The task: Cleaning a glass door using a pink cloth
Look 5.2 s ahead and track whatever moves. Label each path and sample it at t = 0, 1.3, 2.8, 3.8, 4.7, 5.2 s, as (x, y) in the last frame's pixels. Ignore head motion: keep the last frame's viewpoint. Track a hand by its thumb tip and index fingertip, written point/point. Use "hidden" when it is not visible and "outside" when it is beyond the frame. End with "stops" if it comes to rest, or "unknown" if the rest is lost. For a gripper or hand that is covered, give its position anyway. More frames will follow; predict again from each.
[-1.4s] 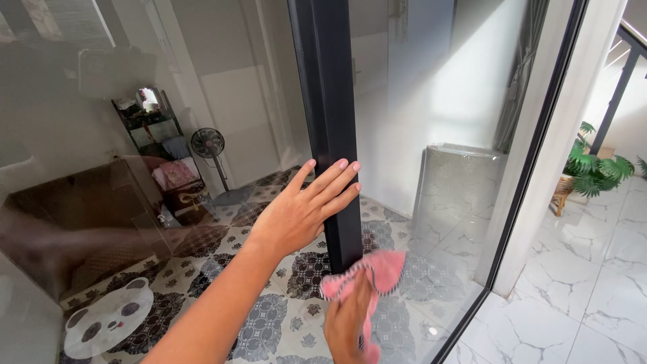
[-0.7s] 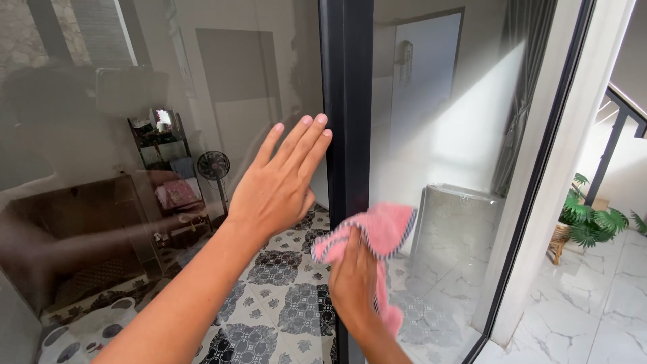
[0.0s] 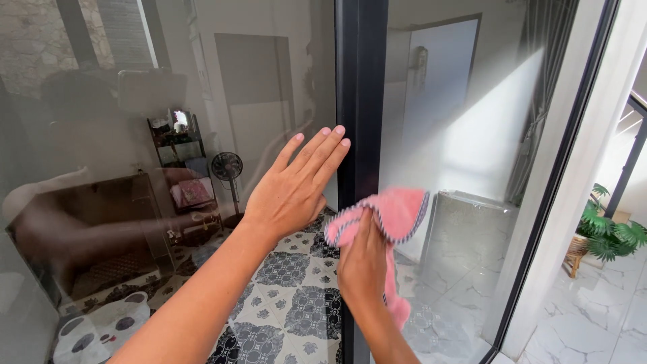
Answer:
pink cloth with checkered trim: (384, 217) (381, 289) (357, 215) (362, 348) (388, 265) (403, 261)
left hand: (315, 186)/(347, 142) (346, 280)/(356, 263) (308, 201)/(316, 168) stops
right hand: (354, 242)/(369, 209) (395, 287)/(397, 267) (339, 229)/(338, 206) (359, 358)/(382, 338) (393, 269)/(410, 265) (404, 262)/(419, 261)

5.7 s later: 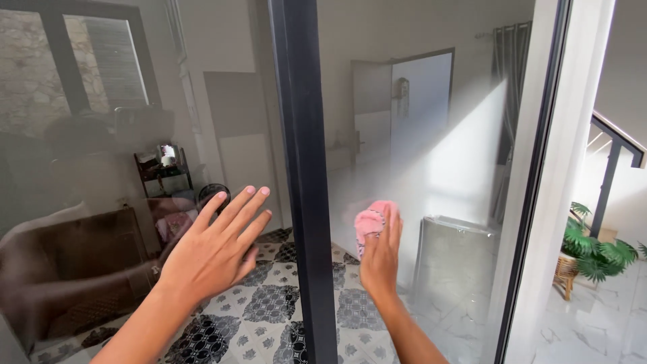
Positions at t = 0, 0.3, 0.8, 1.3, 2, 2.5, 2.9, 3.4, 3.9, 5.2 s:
pink cloth with checkered trim: (373, 221) (391, 210) (417, 154) (418, 152) (374, 260) (381, 204) (449, 169) (406, 218) (361, 253) (372, 352)
left hand: (255, 250)/(272, 207) (317, 232)/(309, 189) (336, 205)/(339, 160) (337, 205)/(338, 159) (365, 207)/(343, 164) (339, 208)/(340, 168) (337, 206)/(340, 168) (342, 210)/(342, 171) (346, 212)/(344, 177) (367, 264)/(379, 222)
right hand: (375, 231)/(390, 206) (388, 217)/(408, 199) (413, 161)/(433, 145) (417, 165)/(431, 139) (356, 284)/(369, 254) (368, 228)/(378, 195) (452, 176)/(463, 168) (399, 231)/(411, 207) (346, 275)/(352, 249) (371, 360)/(395, 340)

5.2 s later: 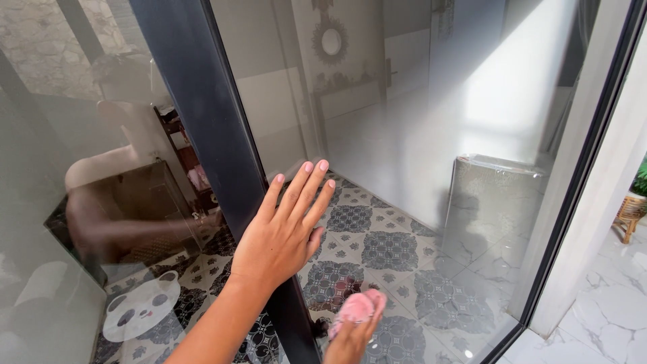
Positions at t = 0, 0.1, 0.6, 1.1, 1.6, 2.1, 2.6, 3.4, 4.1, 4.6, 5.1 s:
pink cloth with checkered trim: (358, 308) (388, 320) (343, 278) (371, 300) (387, 359) (405, 242) (441, 263) (460, 223) (437, 150) (398, 245) (355, 157)
left hand: (325, 228)/(335, 179) (324, 229)/(334, 180) (322, 227)/(332, 180) (339, 254)/(356, 211) (360, 280)/(381, 242) (363, 282)/(383, 242) (364, 282)/(384, 242) (364, 286)/(384, 241) (308, 217)/(314, 175) (301, 216)/(311, 186) (324, 230)/(321, 175)
right hand: (356, 316)/(385, 297) (388, 325)/(386, 323) (334, 288)/(362, 267) (365, 303)/(386, 290) (390, 358)/outside (401, 251)/(424, 238) (437, 265)/(438, 266) (463, 229)/(467, 228) (435, 156)/(454, 141) (391, 256)/(410, 234) (345, 186)/(356, 146)

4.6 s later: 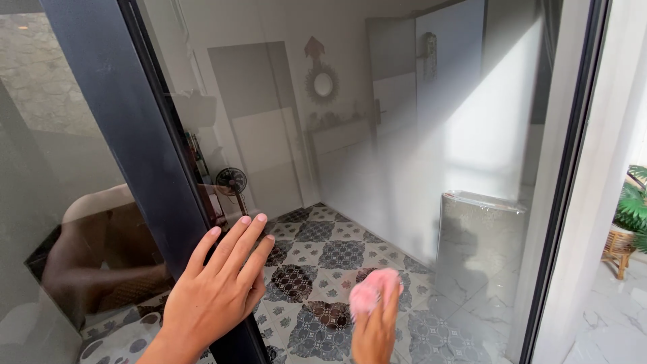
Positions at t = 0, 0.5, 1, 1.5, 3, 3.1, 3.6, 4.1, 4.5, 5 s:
pink cloth with checkered trim: (373, 291) (318, 207) (254, 158) (235, 117) (456, 134) (419, 130) (451, 104) (476, 91) (426, 84) (488, 74)
left hand: (259, 269)/(269, 238) (282, 283)/(276, 228) (291, 296)/(280, 239) (291, 293)/(280, 237) (380, 197)/(378, 151) (381, 197)/(377, 150) (382, 196)/(378, 149) (383, 194)/(380, 149) (387, 186)/(377, 152) (436, 164)/(436, 134)
right hand: (366, 304)/(385, 279) (308, 236)/(319, 195) (245, 193)/(241, 149) (220, 150)/(217, 100) (454, 145)/(474, 125) (412, 149)/(424, 118) (450, 112)/(470, 96) (477, 97)/(495, 87) (419, 110)/(428, 73) (481, 91)/(498, 66)

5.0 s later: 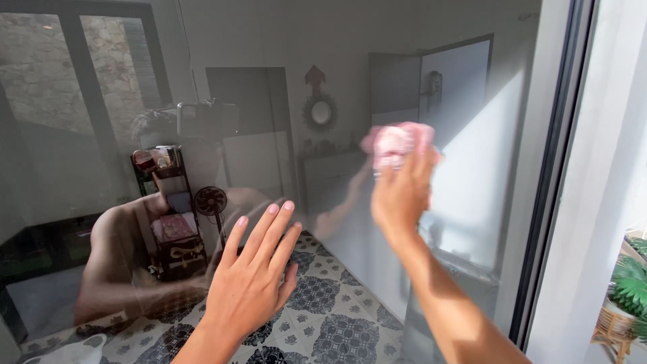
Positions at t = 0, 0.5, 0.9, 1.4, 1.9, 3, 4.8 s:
pink cloth with checkered trim: (400, 145) (472, 134) (361, 215) (395, 246) (422, 245) (353, 349) outside
left hand: (295, 264)/(297, 224) (316, 237)/(318, 198) (316, 239)/(319, 198) (314, 240)/(319, 199) (313, 241)/(317, 201) (310, 242)/(314, 201) outside/(327, 338)
right hand: (391, 164)/(414, 136) (468, 142)/(487, 138) (348, 242)/(360, 209) (382, 263)/(408, 236) (415, 253)/(443, 241) outside/(352, 339) outside

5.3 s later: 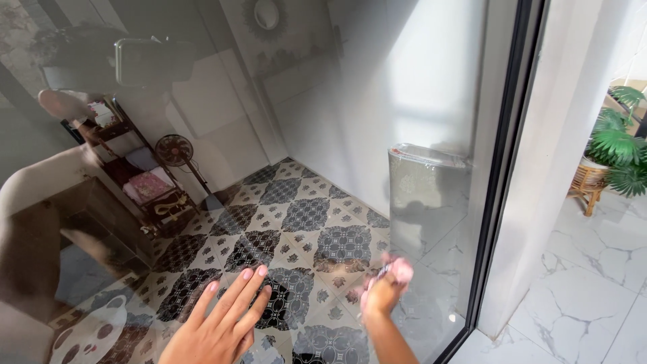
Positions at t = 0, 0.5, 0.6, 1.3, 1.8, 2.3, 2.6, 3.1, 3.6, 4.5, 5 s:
pink cloth with checkered trim: (395, 274) (375, 231) (413, 237) (402, 193) (431, 118) (434, 186) (461, 158) (466, 75) (485, 140) (525, 49) (497, 167)
left hand: (259, 329)/(271, 284) (261, 321)/(274, 283) (262, 318)/(273, 283) (357, 220)/(361, 187) (355, 225)/(365, 179) (354, 225)/(362, 179) (353, 224)/(364, 179) (423, 134)/(418, 119) (423, 150)/(429, 117) (427, 148)/(430, 116) (440, 142)/(440, 120)
right hand: (391, 274)/(378, 272) (369, 248)/(391, 223) (410, 242)/(414, 244) (397, 205)/(417, 187) (424, 128)/(450, 113) (432, 192)/(442, 186) (460, 162)/(469, 164) (457, 89)/(478, 63) (483, 141)/(488, 147) (513, 65)/(542, 47) (495, 169)/(505, 171)

